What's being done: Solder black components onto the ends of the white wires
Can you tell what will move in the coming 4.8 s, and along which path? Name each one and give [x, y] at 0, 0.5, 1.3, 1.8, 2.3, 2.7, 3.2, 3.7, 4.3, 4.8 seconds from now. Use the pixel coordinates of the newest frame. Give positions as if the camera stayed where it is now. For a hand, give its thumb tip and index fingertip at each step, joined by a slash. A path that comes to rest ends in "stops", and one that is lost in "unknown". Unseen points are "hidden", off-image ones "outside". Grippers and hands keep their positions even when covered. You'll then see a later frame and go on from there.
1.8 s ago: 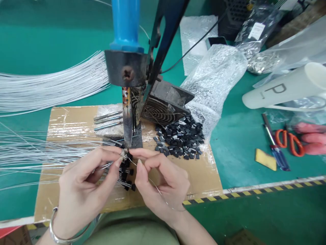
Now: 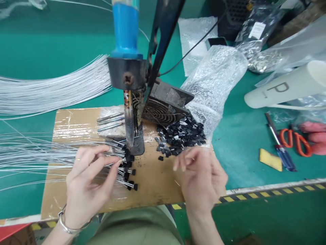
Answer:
thin solder wire: [178, 182] [214, 166] [204, 158] [200, 156] [164, 199] [162, 199] [163, 200] [163, 193] [164, 184] [163, 179]
small bunch of white wires: hidden hidden [40, 99] [33, 93] [28, 173] [32, 167] [55, 168] [67, 163] [67, 167] [67, 167]
left hand: [116, 161]/[121, 161] [77, 102]/[78, 101] [64, 91]/[63, 92] [35, 101]/[37, 104] [84, 185]/[85, 194] [96, 186]/[96, 197] [118, 187]/[126, 176] [129, 169]/[127, 176] [127, 168]/[129, 174] [127, 168]/[126, 171]
right hand: [200, 149]/[187, 162] [231, 156]/[199, 158] [208, 152]/[188, 156] [211, 155]/[190, 159] [133, 190]/[134, 194] [128, 189]/[131, 197] [138, 186]/[137, 197] [184, 157]/[150, 165] [135, 171]/[132, 174] [138, 168]/[132, 168]

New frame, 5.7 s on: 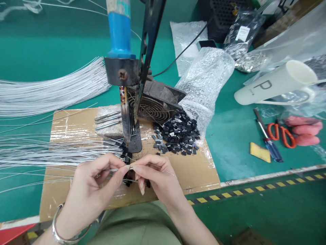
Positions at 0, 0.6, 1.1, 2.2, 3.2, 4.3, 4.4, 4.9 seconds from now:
thin solder wire: [162, 173] [168, 172] [167, 171] [162, 170] [182, 171] [169, 171] [169, 171] [166, 171]
small black component: [158, 154] [158, 154] [158, 154] [158, 154] [157, 155] [143, 161] [142, 161] [137, 159]
left hand: [127, 168]/[125, 173] [124, 165]/[123, 169] [124, 161]/[123, 166] [124, 164]/[124, 167] [123, 160]/[123, 159] stops
right hand: [133, 167]/[133, 169] [135, 163]/[131, 164] [135, 161]/[130, 161] [134, 162]/[133, 166] [164, 156]/[161, 154] [143, 158]/[143, 156] [142, 159]/[142, 157] [137, 157]/[138, 156]

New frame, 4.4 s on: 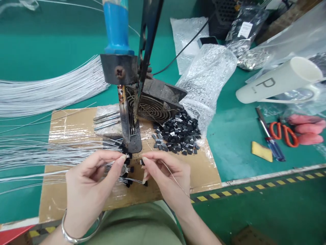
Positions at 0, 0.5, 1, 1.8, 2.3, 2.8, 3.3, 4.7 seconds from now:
thin solder wire: [170, 172] [166, 172] [162, 172] [163, 173] [162, 173] [163, 172] [149, 159] [164, 176]
small bunch of white wires: [61, 173] [61, 172] [63, 171] [63, 171] [63, 171] [64, 170] [63, 166] [58, 162]
small black component: [142, 162] [137, 160] [132, 161] [133, 162] [132, 162] [133, 161] [130, 154] [129, 146]
left hand: [123, 159]/[122, 159] [123, 159]/[122, 159] [128, 166]/[126, 169] [127, 165]/[126, 168] [129, 165]/[128, 168] [130, 163]/[131, 167] [127, 157]/[125, 160] [124, 150]/[122, 150]
right hand: [142, 159]/[142, 158] [137, 158]/[137, 156] [134, 161]/[132, 160] [134, 162]/[132, 161] [134, 161]/[132, 161] [136, 161]/[133, 160] [150, 163]/[144, 150] [138, 156]/[146, 168]

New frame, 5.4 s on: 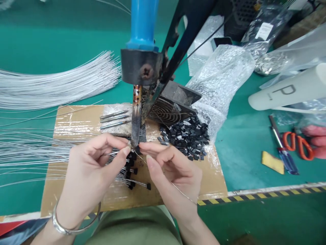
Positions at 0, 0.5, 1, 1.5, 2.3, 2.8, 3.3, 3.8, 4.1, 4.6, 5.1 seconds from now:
thin solder wire: [173, 184] [172, 184] [172, 185] [170, 188] [169, 188] [168, 188] [168, 188] [167, 187] [166, 187] [165, 188] [164, 195]
right hand: [145, 159]/[153, 173] [145, 159]/[152, 173] [145, 158]/[152, 173] [145, 160]/[150, 176] [143, 161]/[148, 175] [143, 161]/[148, 175] [142, 161]/[148, 175] [142, 160]/[147, 174] [143, 160]/[148, 175] [142, 160]/[146, 175] [141, 161]/[143, 176]

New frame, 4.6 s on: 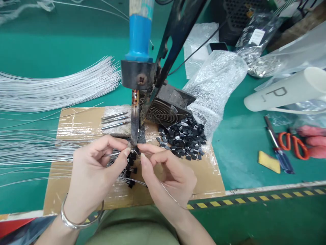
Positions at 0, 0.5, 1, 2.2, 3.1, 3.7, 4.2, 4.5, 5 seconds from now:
right hand: [142, 159]/[145, 172] [141, 160]/[142, 173] [141, 159]/[143, 172] [141, 157]/[142, 171] stops

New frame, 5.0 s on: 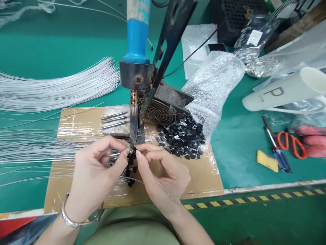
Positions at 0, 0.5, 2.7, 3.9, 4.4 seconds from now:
thin solder wire: [158, 182] [216, 157] [170, 200] hidden [164, 181]
small black component: [134, 149] [127, 154] hidden hidden hidden
small bunch of white wires: hidden hidden [39, 170] [69, 166] [70, 169]
left hand: [129, 152]/[128, 155] [120, 153]/[120, 159] [105, 178]/[99, 187] [130, 169]/[127, 177] [129, 167]/[127, 174]
right hand: [139, 156]/[140, 167] [242, 151]/[199, 143] [137, 184]/[138, 190] [176, 157]/[158, 164] [143, 166]/[133, 167]

